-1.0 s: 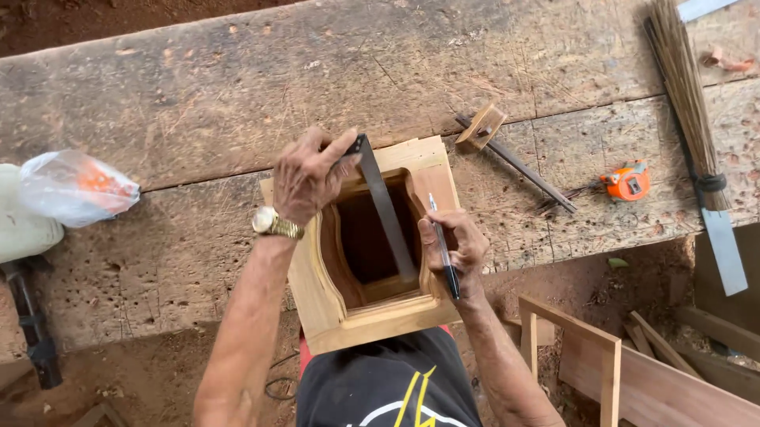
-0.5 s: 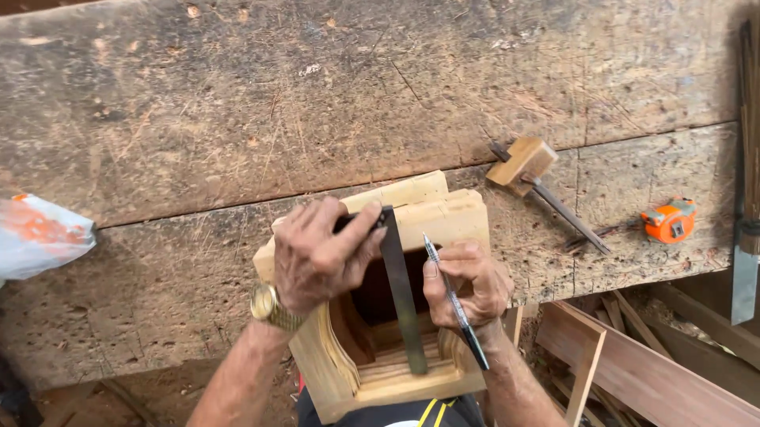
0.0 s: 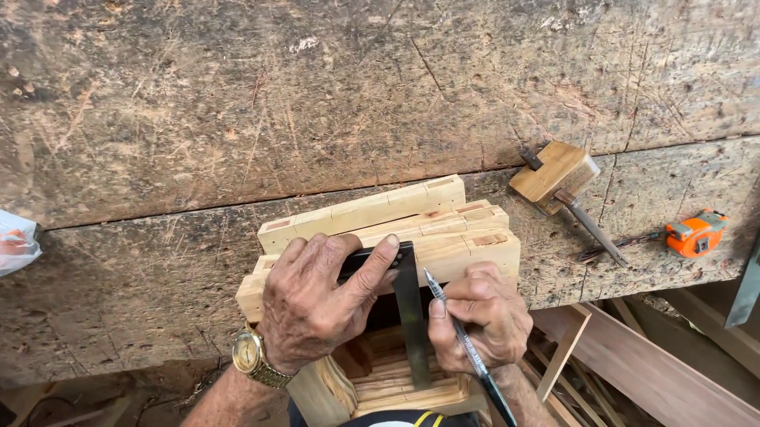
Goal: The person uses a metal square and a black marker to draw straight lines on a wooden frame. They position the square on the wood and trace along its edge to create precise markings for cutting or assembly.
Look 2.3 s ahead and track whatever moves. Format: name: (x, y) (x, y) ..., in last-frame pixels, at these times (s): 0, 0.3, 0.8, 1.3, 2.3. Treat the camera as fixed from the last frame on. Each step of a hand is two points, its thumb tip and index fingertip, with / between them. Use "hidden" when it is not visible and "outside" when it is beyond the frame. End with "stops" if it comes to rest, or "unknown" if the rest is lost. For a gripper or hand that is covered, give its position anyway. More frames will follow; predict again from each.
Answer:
metal try square with black handle: (408, 299) (410, 294) (408, 291) (408, 290) (268, 324)
black and clear marker pen: (468, 346) (463, 342) (456, 336) (455, 334) (470, 344)
left hand: (388, 279)/(394, 237) (385, 276)/(395, 229) (376, 275)/(395, 229) (398, 277)/(396, 232) (264, 306)/(243, 272)
right hand: (437, 295)/(457, 306) (431, 293)/(451, 304) (428, 288)/(448, 303) (427, 288)/(447, 302) (454, 300)/(477, 300)

